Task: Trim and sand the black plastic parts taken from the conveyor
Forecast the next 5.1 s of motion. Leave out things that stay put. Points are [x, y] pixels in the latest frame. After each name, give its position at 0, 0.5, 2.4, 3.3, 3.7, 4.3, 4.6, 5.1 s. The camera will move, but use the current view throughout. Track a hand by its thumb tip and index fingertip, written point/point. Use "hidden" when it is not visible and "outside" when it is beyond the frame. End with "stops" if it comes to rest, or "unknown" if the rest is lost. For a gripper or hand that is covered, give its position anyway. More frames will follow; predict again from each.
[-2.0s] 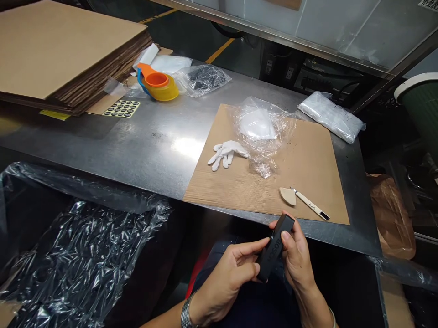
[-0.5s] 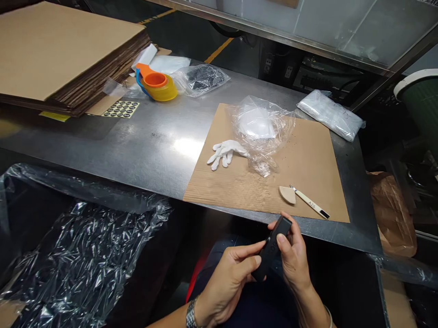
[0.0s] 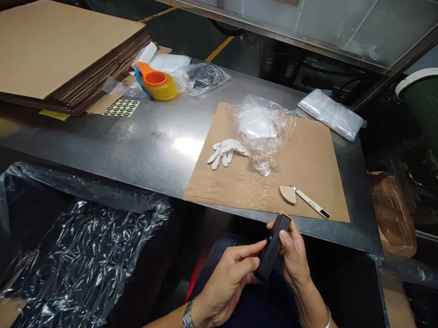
black plastic housing: [272, 248] [273, 246] [264, 192] [264, 192] [264, 192] [265, 187] [265, 190] [257, 212]
small clear plastic bag: hidden hidden [258, 120] [261, 155] [259, 156] [239, 175] [239, 180] [236, 182]
right hand: [281, 230]/[279, 215] [280, 226]/[280, 212] [264, 119]/[262, 120] [272, 139]/[275, 149] [259, 167]/[267, 172] [256, 192]/[259, 192] [270, 200]/[272, 208] [262, 223]/[262, 232]

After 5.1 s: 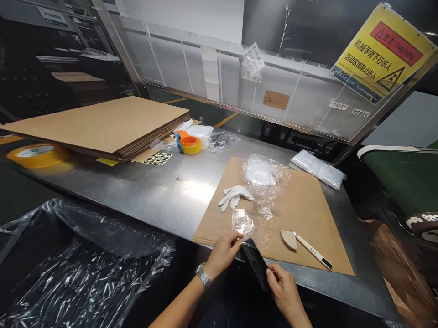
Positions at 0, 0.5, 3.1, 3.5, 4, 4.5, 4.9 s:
black plastic housing: [257, 264] [254, 245] hidden hidden hidden hidden hidden
black plastic housing: hidden hidden hidden outside [410, 178] [278, 233] [271, 271]
small clear plastic bag: [242, 224] [251, 243] hidden hidden hidden hidden hidden
left hand: [242, 238]/[245, 240] [243, 262]/[252, 259] unknown
right hand: [265, 269]/[265, 281] [260, 258]/[257, 248] unknown

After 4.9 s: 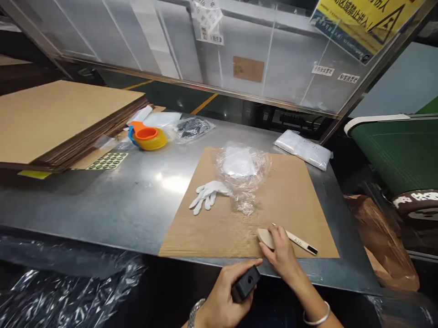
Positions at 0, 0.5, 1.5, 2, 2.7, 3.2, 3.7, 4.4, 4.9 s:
black plastic housing: [246, 283] [240, 297] [228, 326] [226, 306] [214, 299] [224, 293] [228, 327] [217, 311] [208, 286]
beige wedge-shaped sanding block: [265, 238] outside [248, 292] [230, 326] outside [262, 234] stops
cream-handled utility knife: [299, 241] [299, 241] [299, 241] [299, 241] [299, 241] [299, 241] [299, 241] [289, 245] outside
left hand: [252, 292]/[257, 264] outside/[260, 306] [231, 274]/[250, 269] [235, 272]/[239, 272] [216, 258]/[226, 266] [241, 303]/[236, 268] [235, 312]/[245, 290] [217, 269]/[240, 293] [201, 258]/[224, 268]
right hand: [265, 243]/[264, 231] outside/[235, 321] [243, 310]/[235, 286] outside/[217, 319] outside [268, 237]/[267, 225] [250, 284]/[246, 279] [288, 248]/[284, 248] outside

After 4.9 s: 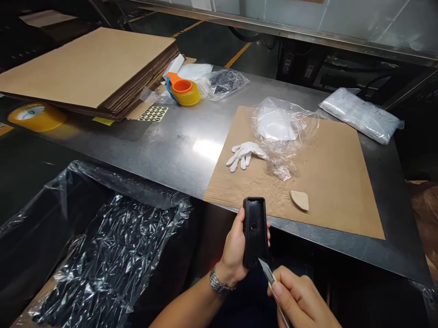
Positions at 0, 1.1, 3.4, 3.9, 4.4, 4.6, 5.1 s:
black plastic housing: [255, 232] [248, 231] [228, 235] [230, 235] [239, 230] [241, 230] [243, 232]
cream-handled utility knife: [275, 290] [263, 291] hidden hidden [269, 268] [280, 258] [275, 271]
left hand: [245, 208]/[268, 222] [235, 210]/[245, 200] [208, 232]/[209, 211] [212, 230]/[210, 210] [223, 214]/[239, 207] [230, 210]/[251, 215] [231, 211]/[253, 217]
right hand: [268, 280]/[270, 306] [256, 282]/[260, 307] unknown

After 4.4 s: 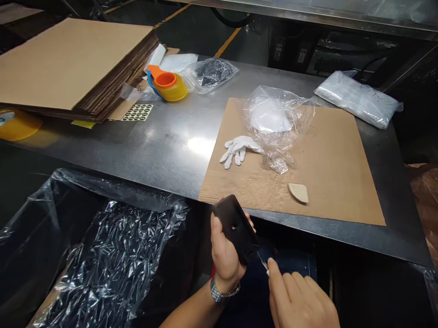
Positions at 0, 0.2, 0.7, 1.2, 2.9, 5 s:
black plastic housing: [235, 230] [239, 229] [240, 232] [241, 233] [250, 233] [255, 235]
cream-handled utility knife: [268, 272] [280, 259] [275, 273] [276, 274] [279, 267] [279, 255]
left hand: [217, 215]/[235, 205] [226, 210]/[248, 213] [225, 210]/[250, 215] [225, 214]/[235, 197] [239, 208]/[253, 204] [245, 210]/[265, 222]
right hand: [278, 277]/[270, 262] [289, 271]/[276, 251] [282, 278]/[274, 257] [282, 278]/[274, 259] [287, 272]/[285, 273] [270, 261]/[283, 272]

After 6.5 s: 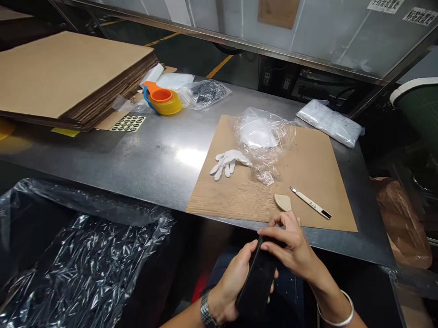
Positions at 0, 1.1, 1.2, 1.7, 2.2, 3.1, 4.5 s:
black plastic housing: [260, 275] [256, 264] [254, 259] [257, 248] [257, 222] [256, 189] [256, 198]
small clear plastic bag: hidden hidden hidden hidden hidden [256, 132] [261, 197]
left hand: [257, 241]/[275, 269] [253, 232]/[266, 231] [252, 228]/[267, 234] [251, 223]/[267, 235] [257, 198]/[264, 207] [248, 176]/[248, 169] [258, 177]/[261, 184]
right hand: [264, 243]/[257, 236] [263, 272]/[271, 226] [261, 275]/[271, 227] [261, 248]/[267, 218] [280, 191]/[273, 190] [260, 138]/[261, 136] [277, 173]/[273, 182]

